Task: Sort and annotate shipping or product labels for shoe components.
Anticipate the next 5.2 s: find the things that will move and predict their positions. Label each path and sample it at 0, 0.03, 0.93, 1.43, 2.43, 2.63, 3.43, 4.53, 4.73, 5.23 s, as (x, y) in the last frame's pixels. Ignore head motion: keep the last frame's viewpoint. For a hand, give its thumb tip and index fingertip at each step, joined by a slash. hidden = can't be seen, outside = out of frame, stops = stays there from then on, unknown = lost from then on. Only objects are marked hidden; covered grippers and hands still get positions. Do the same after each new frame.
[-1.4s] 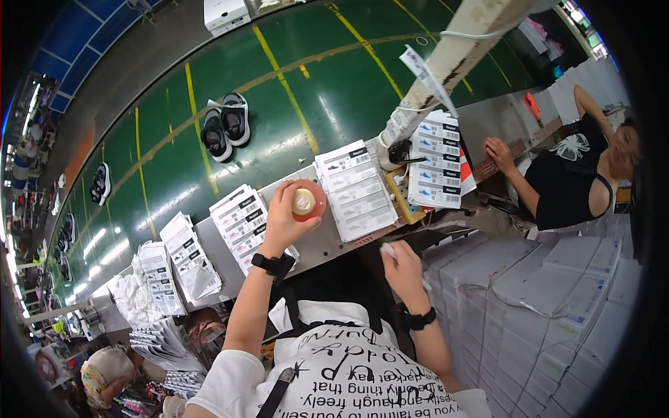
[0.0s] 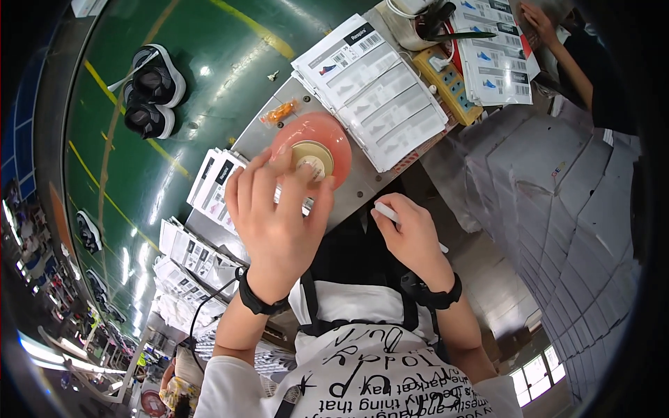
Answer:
pink drink bottle with gold lid: (311, 154) (312, 153) (317, 155) (324, 152) (320, 152) (319, 152) (316, 149) (311, 153) (309, 149) (304, 140)
white straw: (402, 223) (402, 223) (380, 231) (381, 230) (353, 173) (355, 176) (348, 176) (421, 180) (410, 181) (398, 154)
left hand: (316, 179)/(307, 169) (318, 179)/(306, 168) (311, 197)/(301, 168) (316, 197)/(305, 167) (315, 176)/(303, 169) (335, 188)/(312, 171) (311, 172)/(310, 173) (287, 155)/(284, 157) (286, 146)/(282, 149) (273, 138)/(271, 139)
right hand: (378, 214)/(383, 206) (378, 215)/(382, 207) (355, 219)/(341, 175) (366, 210)/(344, 176) (330, 191)/(316, 137) (335, 191)/(318, 139) (331, 187)/(315, 141) (368, 194)/(366, 178) (357, 200)/(350, 185) (334, 143)/(312, 102)

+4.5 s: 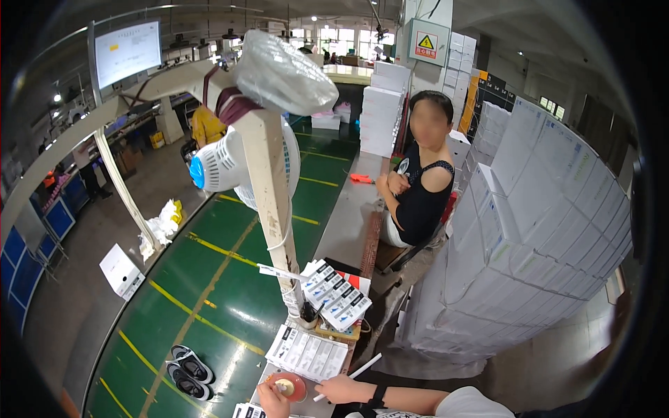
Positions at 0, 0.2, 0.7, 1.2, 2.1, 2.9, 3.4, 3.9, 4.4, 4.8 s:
pink drink bottle with gold lid: (286, 387) (286, 387) (284, 386) (278, 393) (279, 391) (294, 351) (315, 325) (319, 324) (302, 361) (291, 397)
white straw: (350, 376) (345, 380) (328, 372) (319, 378) (304, 387) (339, 360) (378, 324) (385, 324) (358, 344) (337, 370)
left hand: (276, 388)/(274, 389) (274, 386)/(273, 387) (268, 386)/(267, 386) (271, 388)/(270, 386) (299, 395)/(261, 388) (324, 357)/(229, 362) (348, 326)/(255, 340) (351, 327)/(252, 347) (319, 372)/(247, 377) (311, 400)/(272, 396)
right hand: (328, 397)/(322, 391) (323, 401)/(316, 398) (296, 380)/(279, 368) (283, 388)/(268, 381) (301, 398)/(292, 376) (340, 375)/(320, 317) (354, 351)/(342, 315) (358, 341)/(341, 303) (347, 355)/(324, 330) (303, 404)/(282, 384)

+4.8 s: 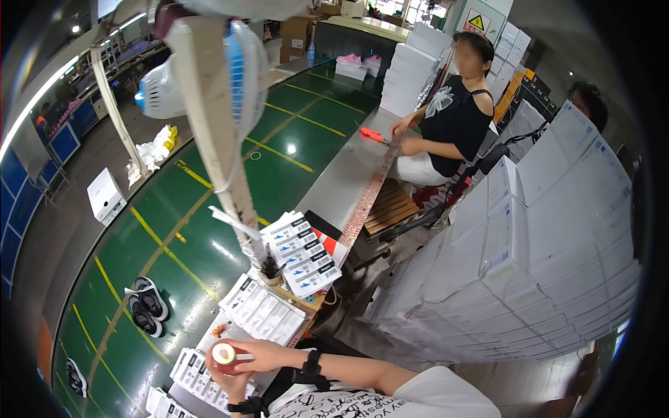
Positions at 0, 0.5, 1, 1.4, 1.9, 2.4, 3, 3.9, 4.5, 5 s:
pink drink bottle with gold lid: (229, 357) (239, 367) (233, 370) (232, 371) (232, 371) (230, 371) (229, 371) (224, 366) (240, 364) (232, 361)
white straw: (271, 346) (248, 360) (231, 374) (223, 382) (224, 386) (218, 388) (226, 383) (232, 376) (225, 368) (225, 368)
left hand: (252, 364)/(212, 352) (259, 372)/(231, 354) (239, 375)/(235, 376) (234, 373)/(232, 374) (235, 374)/(232, 374) (234, 374)/(231, 374) (236, 374)/(232, 373) (238, 379)/(231, 373) (249, 377)/(227, 350) (196, 375)/(207, 378)
right hand: (236, 370)/(221, 342) (253, 364)/(245, 352) (242, 366)/(255, 364) (243, 372)/(248, 370) (246, 382)/(241, 377) (242, 384)/(238, 379) (240, 381)/(236, 374) (252, 378)/(239, 369) (255, 376)/(248, 349) (303, 373)/(308, 382)

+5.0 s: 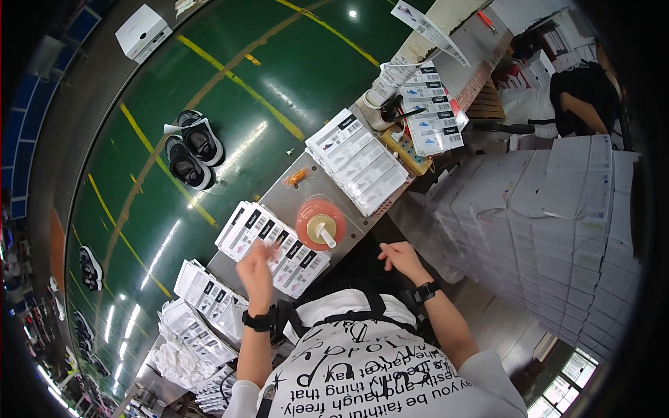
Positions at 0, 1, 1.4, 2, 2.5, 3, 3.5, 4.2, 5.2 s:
orange straw wrapper: (297, 177) (296, 176) (373, 137) hidden hidden hidden hidden hidden hidden
white earbud case: hidden hidden hidden hidden hidden hidden (285, 345) (267, 403) (264, 394)
left hand: (262, 243)/(273, 246) (292, 189)/(293, 173) (366, 141)/(371, 133) (232, 235)/(230, 229) (318, 330)/(316, 327) (281, 346)/(277, 349) (281, 345)/(283, 346) (284, 405)/(256, 405) (278, 392)/(250, 391)
right hand: (382, 246)/(382, 259) (401, 255)/(400, 256) (417, 261)/(414, 263) (396, 168)/(392, 161) (409, 168)/(416, 162) (375, 267)/(389, 260) (308, 325)/(313, 324) (257, 380)/(261, 373) (274, 391)/(261, 403)

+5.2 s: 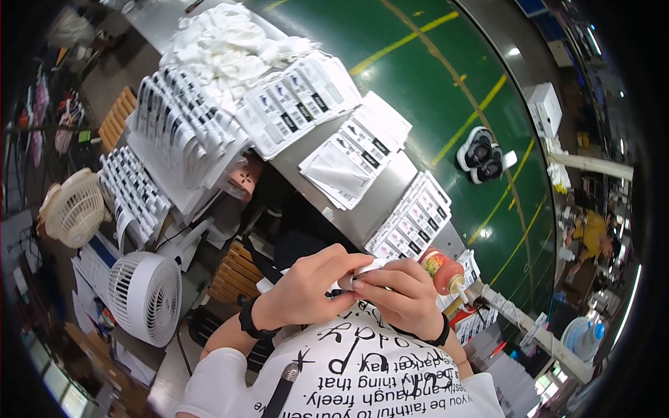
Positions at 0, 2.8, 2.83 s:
left hand: (356, 293)/(370, 261) (251, 189)/(253, 182) (251, 192)/(252, 185)
right hand: (370, 292)/(357, 284) (363, 158)/(361, 161) (362, 159)/(360, 162)

